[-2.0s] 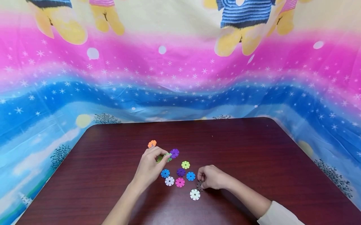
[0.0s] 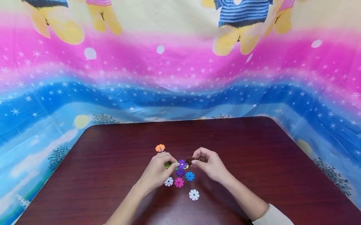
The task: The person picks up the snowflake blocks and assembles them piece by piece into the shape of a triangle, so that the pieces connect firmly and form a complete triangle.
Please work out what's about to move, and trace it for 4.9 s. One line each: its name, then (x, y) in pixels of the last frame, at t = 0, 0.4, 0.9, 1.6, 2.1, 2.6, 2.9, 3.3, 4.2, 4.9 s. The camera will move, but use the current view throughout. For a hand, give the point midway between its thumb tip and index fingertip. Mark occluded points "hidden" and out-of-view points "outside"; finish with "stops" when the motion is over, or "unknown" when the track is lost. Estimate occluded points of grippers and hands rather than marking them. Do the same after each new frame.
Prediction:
multicolored snowflake block assembly: (170, 164) (170, 165) (169, 164) (164, 163) stops
brown snowflake block: (190, 161) (189, 161) (188, 159) (183, 157) stops
blue snowflake block: (190, 176) (190, 176) (190, 176) (190, 176) (189, 177) (190, 176) (191, 174) (191, 159) stops
left hand: (181, 167) (180, 166) (178, 166) (174, 164) stops
right hand: (194, 161) (193, 161) (192, 161) (191, 173) (191, 177) (192, 176) (195, 171) (196, 159) stops

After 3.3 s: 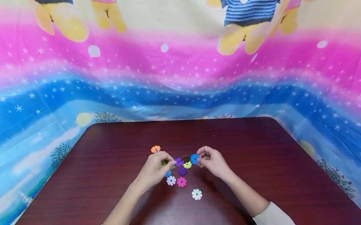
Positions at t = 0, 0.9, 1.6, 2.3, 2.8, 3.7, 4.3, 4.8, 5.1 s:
multicolored snowflake block assembly: (167, 163) (168, 163) (168, 162) (168, 162) (169, 162) (163, 163) (157, 163) stops
brown snowflake block: (186, 159) (187, 159) (187, 159) (187, 158) (184, 157) (179, 158) (172, 157) stops
blue snowflake block: (195, 159) (194, 156) (194, 158) (193, 155) (192, 156) (186, 157) (179, 156) stops
left hand: (177, 166) (177, 166) (177, 164) (178, 163) (183, 160) (181, 161) (174, 161) stops
right hand: (199, 159) (198, 156) (197, 158) (197, 155) (195, 155) (191, 154) (191, 159) (189, 165) (189, 166)

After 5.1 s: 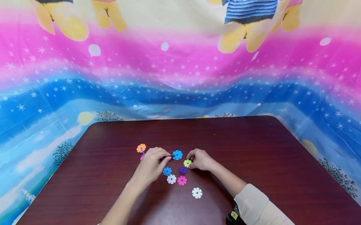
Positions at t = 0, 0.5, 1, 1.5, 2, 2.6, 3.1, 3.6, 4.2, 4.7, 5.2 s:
multicolored snowflake block assembly: (156, 162) (155, 162) (155, 163) (157, 164) (159, 164) (159, 165) (159, 164) (159, 164) (163, 162) (165, 161) (166, 167)
brown snowflake block: (171, 156) (171, 156) (170, 157) (172, 158) (174, 161) (175, 162) (174, 161) (173, 160) (176, 158) (180, 157) (181, 161)
blue snowflake block: (177, 155) (177, 155) (177, 156) (179, 157) (180, 159) (181, 160) (180, 159) (179, 159) (184, 156) (188, 155) (188, 158)
lime yellow snowflake block: (188, 163) (189, 163) (190, 155) (190, 153) (190, 156) (189, 158) (188, 157) (187, 156) (191, 154) (195, 153) (196, 156)
left hand: (173, 159) (173, 160) (173, 160) (174, 162) (176, 163) (177, 163) (177, 163) (176, 162) (171, 151) (152, 142) (153, 148)
right hand: (190, 165) (192, 162) (194, 155) (194, 154) (193, 156) (192, 157) (191, 158) (190, 157) (194, 155) (198, 154) (199, 156)

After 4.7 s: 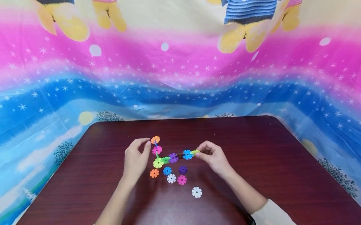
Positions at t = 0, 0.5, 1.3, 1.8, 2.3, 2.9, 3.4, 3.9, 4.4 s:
multicolored snowflake block assembly: (165, 161) (166, 166) (162, 154) (158, 148) (156, 148) (160, 151) (169, 158) (177, 162) (179, 163)
brown snowflake block: (180, 156) (181, 160) (175, 148) (169, 140) (166, 140) (170, 144) (181, 151) hidden hidden
blue snowflake block: (187, 154) (188, 158) (180, 145) (172, 137) (170, 135) (174, 140) (185, 149) hidden hidden
lime yellow snowflake block: (195, 153) (195, 155) (185, 143) (177, 134) (174, 133) (178, 138) (188, 148) (198, 157) hidden
white snowflake block: (197, 192) (197, 192) (197, 192) (197, 192) (198, 193) (194, 180) (191, 154) (187, 147) (186, 146)
left hand: (152, 141) (153, 147) (148, 140) (145, 138) (144, 138) (150, 140) (165, 147) (176, 152) (177, 153)
right hand: (198, 154) (198, 155) (199, 160) (199, 188) (200, 195) (197, 179) (194, 153) (191, 146) (190, 145)

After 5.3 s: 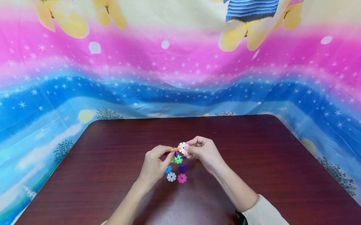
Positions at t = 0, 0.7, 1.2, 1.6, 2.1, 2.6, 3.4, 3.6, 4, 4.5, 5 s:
multicolored snowflake block assembly: (178, 159) (180, 161) (168, 161) (151, 161) (147, 159) (149, 160) (157, 162) (160, 164) (168, 168) (170, 169) (171, 172)
brown snowflake block: hidden hidden (179, 154) (162, 153) (159, 152) (161, 152) (169, 156) (172, 159) (181, 163) (184, 165) (185, 169)
blue snowflake block: hidden hidden (184, 151) (167, 150) (163, 148) (165, 149) (174, 153) (177, 156) (186, 162) (189, 163) (191, 167)
lime yellow snowflake block: hidden hidden hidden (171, 148) (168, 147) (169, 147) (179, 151) (182, 155) (192, 160) (194, 162) (196, 166)
white snowflake block: (183, 148) (182, 149) (168, 144) (147, 142) (143, 141) (146, 141) (156, 144) (160, 146) (170, 150) (174, 152) (174, 153)
dark purple snowflake block: (183, 169) (183, 169) (183, 169) (183, 169) (183, 168) (183, 169) (187, 155) (186, 152) (186, 148) (184, 149) (183, 151)
left hand: (176, 153) (178, 152) (164, 147) (144, 145) (139, 145) (142, 145) (152, 147) (157, 149) (167, 154) (170, 156) (171, 155)
right hand: (187, 147) (186, 148) (187, 152) (186, 164) (185, 169) (187, 169) (190, 155) (190, 153) (190, 148) (188, 150) (186, 151)

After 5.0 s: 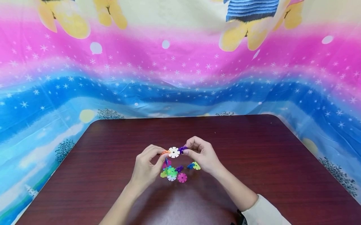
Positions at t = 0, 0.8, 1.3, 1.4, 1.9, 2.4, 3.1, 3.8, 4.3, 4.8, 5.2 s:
multicolored snowflake block assembly: (171, 171) (172, 173) (172, 169) (171, 168) (160, 160) (154, 157) (152, 156) (154, 158) (156, 160) (160, 165) (163, 166)
brown snowflake block: (185, 168) (186, 171) (186, 165) (184, 164) (171, 153) (165, 149) (163, 147) (165, 151) (167, 153) (173, 159) (176, 161)
blue snowflake block: (191, 166) (191, 169) (191, 163) (190, 162) (176, 150) (169, 145) (167, 144) (170, 147) (172, 150) (177, 156) (180, 159)
lime yellow snowflake block: (196, 166) (196, 169) (196, 162) (195, 161) (180, 148) (174, 143) (171, 142) (174, 146) (176, 149) (182, 156) (186, 158)
white snowflake block: (174, 153) (177, 154) (176, 151) (175, 150) (158, 141) (149, 137) (147, 136) (151, 138) (155, 141) (164, 147) (168, 150)
dark purple snowflake block: (183, 150) (185, 151) (184, 148) (183, 147) (165, 136) (156, 131) (154, 131) (157, 133) (162, 137) (171, 143) (176, 146)
pink snowflake block: (182, 178) (182, 178) (182, 178) (182, 178) (182, 178) (182, 178) (182, 178) (184, 179) (183, 163) (186, 151) (187, 145)
left hand: (171, 155) (175, 157) (173, 154) (171, 153) (156, 145) (146, 141) (144, 140) (148, 142) (153, 145) (161, 150) (165, 153)
right hand: (187, 150) (189, 152) (188, 148) (188, 149) (187, 156) (185, 171) (185, 179) (188, 177) (187, 162) (190, 151) (191, 145)

